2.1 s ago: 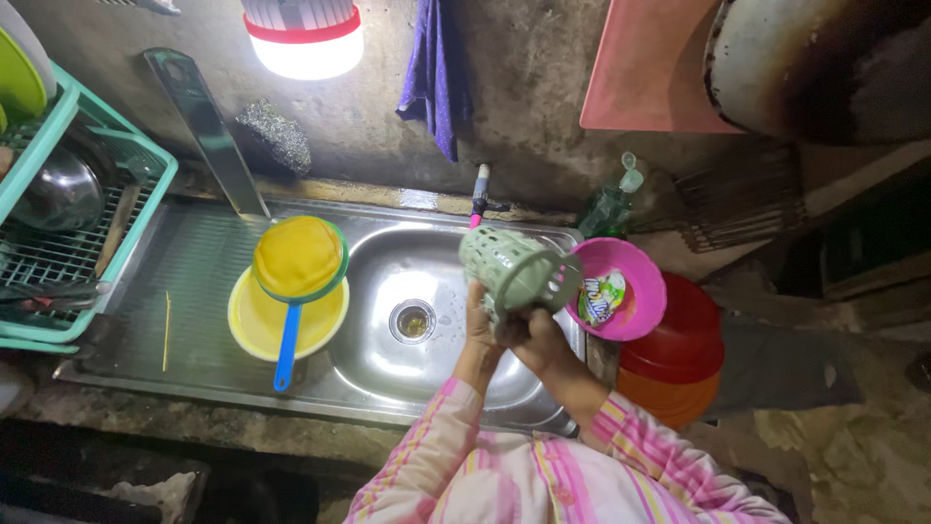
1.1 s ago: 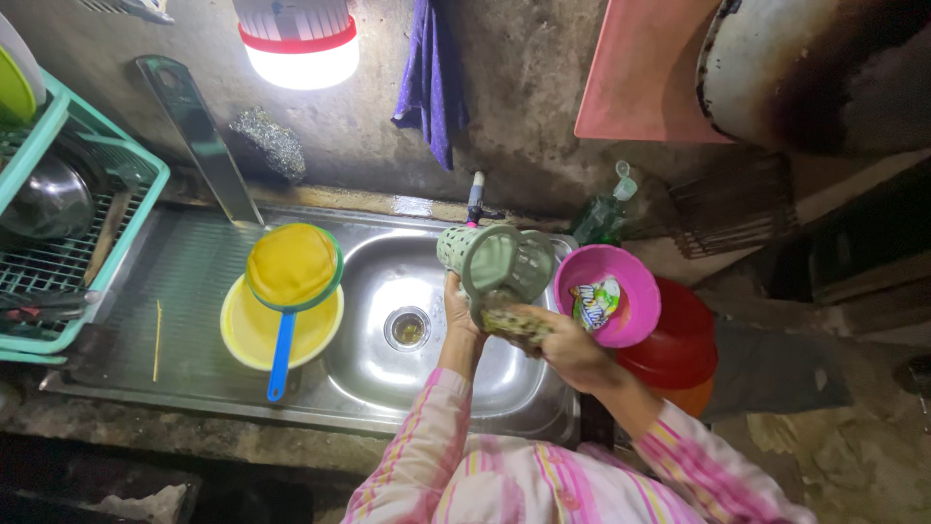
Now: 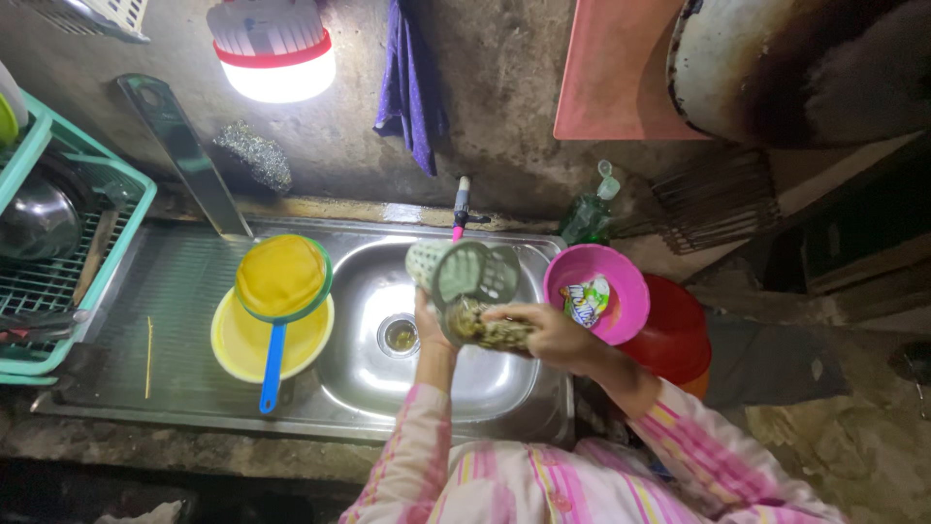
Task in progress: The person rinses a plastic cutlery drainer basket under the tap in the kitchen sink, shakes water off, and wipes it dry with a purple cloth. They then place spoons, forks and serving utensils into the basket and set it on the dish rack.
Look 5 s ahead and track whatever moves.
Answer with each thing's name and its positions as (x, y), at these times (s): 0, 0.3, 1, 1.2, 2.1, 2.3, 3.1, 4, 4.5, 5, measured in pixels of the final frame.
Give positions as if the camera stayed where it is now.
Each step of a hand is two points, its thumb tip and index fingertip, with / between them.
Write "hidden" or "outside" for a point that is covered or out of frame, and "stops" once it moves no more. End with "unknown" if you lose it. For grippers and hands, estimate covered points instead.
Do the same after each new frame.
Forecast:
green plastic cutlery basket: (463, 281) (464, 287) (422, 288) (441, 299) (498, 310) (502, 295) (487, 289) (511, 333) (487, 302) (452, 291)
yellow-green scouring sponge: (487, 326) (524, 284) (494, 312) (508, 309) (512, 267) (479, 321) (488, 307) hidden hidden (495, 369)
left hand: (423, 284)/(448, 266) (428, 274)/(455, 259) (397, 288)/(414, 284) (434, 298)/(431, 285) (509, 328)/(473, 295) (506, 331)/(473, 296) (496, 301)/(461, 271) (480, 313)/(491, 285) (461, 287)/(478, 272) (422, 289)/(437, 271)
right hand: (521, 338)/(486, 317) (539, 309)/(520, 280) (522, 316)/(500, 298) (526, 326)/(503, 291) (508, 272)/(506, 253) (486, 330)/(481, 308) (489, 327)/(490, 303) (531, 299)/(511, 287) (535, 295)/(512, 302) (491, 346)/(479, 353)

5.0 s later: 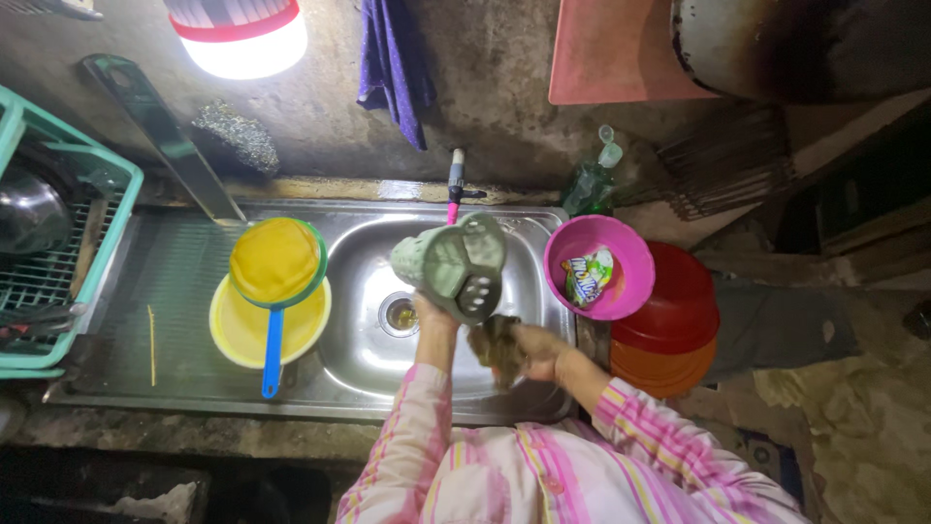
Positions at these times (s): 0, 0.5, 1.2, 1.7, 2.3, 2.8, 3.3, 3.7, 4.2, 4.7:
green plastic cutlery basket: (452, 268) (466, 307) (479, 286) (454, 274) (487, 296) (487, 312) (444, 275) (450, 284) (460, 286) (461, 306)
yellow-green scouring sponge: (496, 346) (598, 280) stops
left hand: (421, 267)/(436, 248) (454, 292)/(417, 269) (474, 283)/(464, 245) (448, 268)/(420, 252) (450, 256)/(458, 255) (470, 262)/(473, 278) (438, 264)/(419, 263) (431, 279)/(415, 277) (443, 294)/(437, 289) (430, 272)/(429, 271)
right hand: (493, 322)/(481, 329) (597, 265)/(594, 260) (485, 240)/(494, 249) (433, 262)/(449, 235) (454, 266)/(465, 261) (456, 315)/(455, 299) (447, 258)/(448, 257) (459, 254)/(480, 238) (472, 314)/(455, 303) (435, 230)/(433, 230)

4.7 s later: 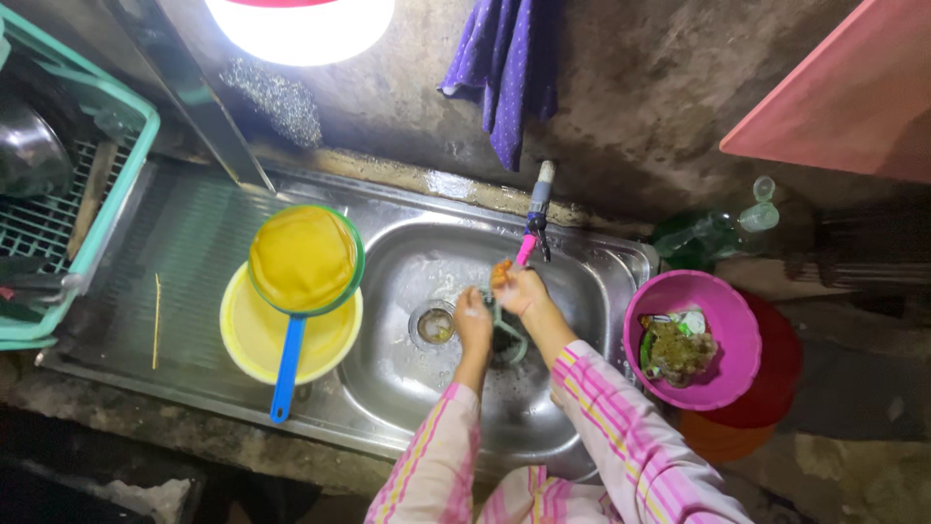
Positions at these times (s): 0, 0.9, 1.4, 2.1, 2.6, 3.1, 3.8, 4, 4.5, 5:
green plastic cutlery basket: (502, 323) (501, 327) (514, 314) (500, 318) (502, 307) (503, 301) (517, 301) (499, 301) (487, 313) (528, 309)
left hand: (475, 279)/(473, 274) (476, 295)/(449, 289) (483, 298)/(475, 287) (482, 303)/(479, 286) (471, 302)/(484, 285) (469, 265)/(488, 272) (500, 291)/(506, 295) (481, 289)/(489, 289) (462, 299)/(466, 286) (495, 286)/(497, 278)
right hand: (492, 240)/(491, 239) (527, 296)/(545, 275) (549, 299)/(555, 290) (505, 284)/(535, 255) (488, 285)/(534, 241) (479, 312)/(521, 252) (515, 371)/(477, 329) (523, 279)/(559, 246) (500, 297)/(511, 273) (557, 356)/(554, 318)

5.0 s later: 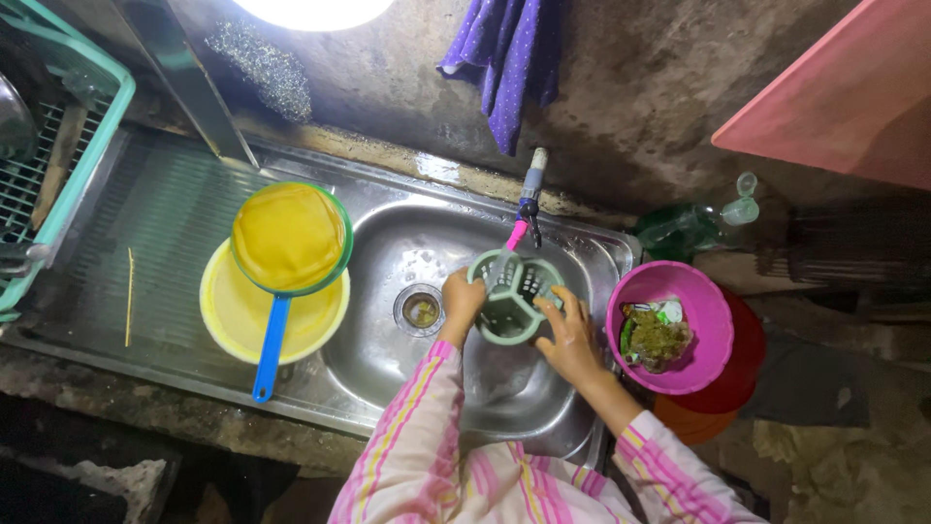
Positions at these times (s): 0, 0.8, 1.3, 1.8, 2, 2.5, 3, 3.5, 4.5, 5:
green plastic cutlery basket: (512, 295) (492, 307) (485, 312) (471, 312) (481, 316) (466, 286) (499, 281) (509, 268) (516, 302) (480, 300)
left hand: (481, 272)/(482, 264) (450, 272)/(424, 264) (503, 239)/(524, 248) (448, 289)/(440, 289) (454, 314)/(450, 301) (438, 300)/(431, 288) (474, 293)/(462, 275) (488, 282)/(483, 264) (467, 270)/(488, 270) (457, 298)/(454, 276)
right hand: (539, 342)/(538, 305) (486, 266)/(476, 258) (508, 271)/(497, 264) (483, 288)/(490, 278) (491, 283)/(495, 271) (495, 286)/(497, 266) (527, 283)/(529, 272) (535, 280)/(542, 272) (511, 310)/(502, 292) (530, 280)/(518, 272)

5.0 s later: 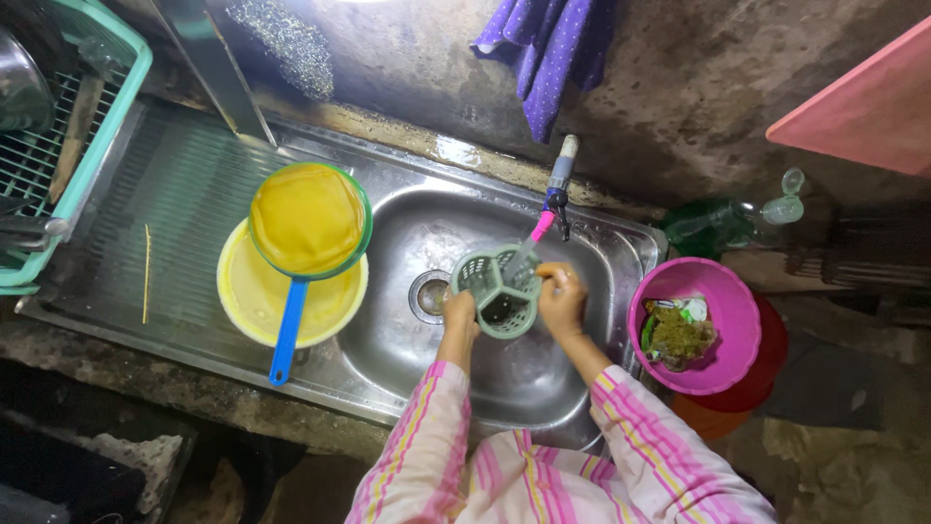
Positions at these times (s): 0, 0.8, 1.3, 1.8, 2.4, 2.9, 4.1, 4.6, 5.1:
green plastic cutlery basket: (498, 290) (511, 291) (500, 271) (537, 257) (490, 263) (510, 281) (515, 284) (526, 277) (525, 310)
left hand: (472, 286)/(470, 262) (480, 238)/(479, 238) (512, 269)/(517, 237) (510, 274)/(514, 253) (462, 248)/(454, 240) (527, 298)/(482, 246) (472, 268)/(430, 239) (440, 281)/(443, 266) (449, 284)/(455, 269)
right hand: (549, 270)/(537, 262) (490, 229)/(487, 223) (513, 284)/(511, 279) (558, 273)/(560, 271) (521, 245)/(512, 245) (564, 264)/(558, 260) (558, 282)/(544, 275) (582, 271)/(560, 263) (563, 252)/(548, 251)

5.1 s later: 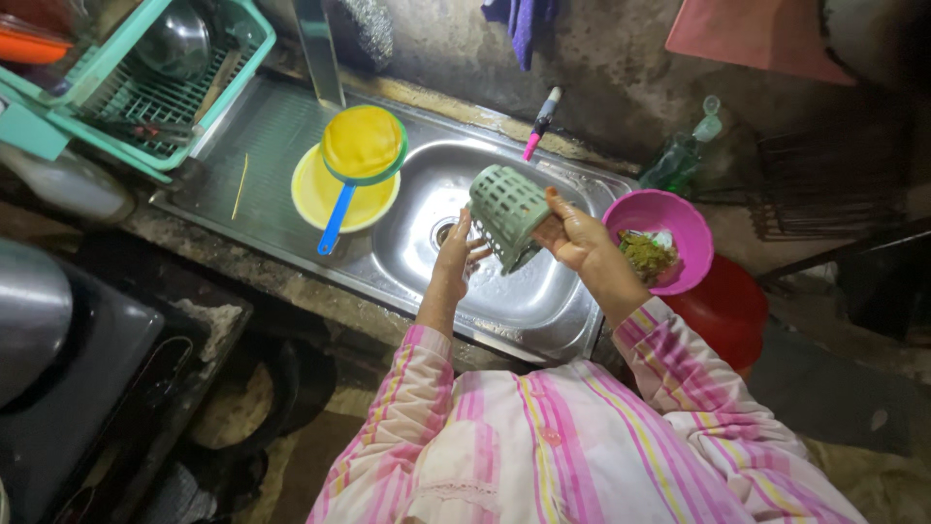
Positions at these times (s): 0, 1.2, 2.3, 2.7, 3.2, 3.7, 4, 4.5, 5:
green plastic cutlery basket: (514, 214) (533, 189) (552, 193) (544, 232) (541, 293) (460, 321) (397, 432) outside outside
left hand: (461, 213)/(469, 218) (437, 203)/(483, 202) (451, 212)/(495, 217) (444, 216)/(458, 215) (485, 228)/(480, 214) (428, 345)/(431, 337) (371, 458)/(372, 442) outside outside
right hand: (551, 188)/(541, 191) (546, 230)/(554, 210) (597, 189)/(593, 185) (561, 206)/(563, 204) (546, 251)/(545, 247) (537, 246)/(531, 239) (524, 298)/(521, 299) (335, 465)/(329, 461) outside

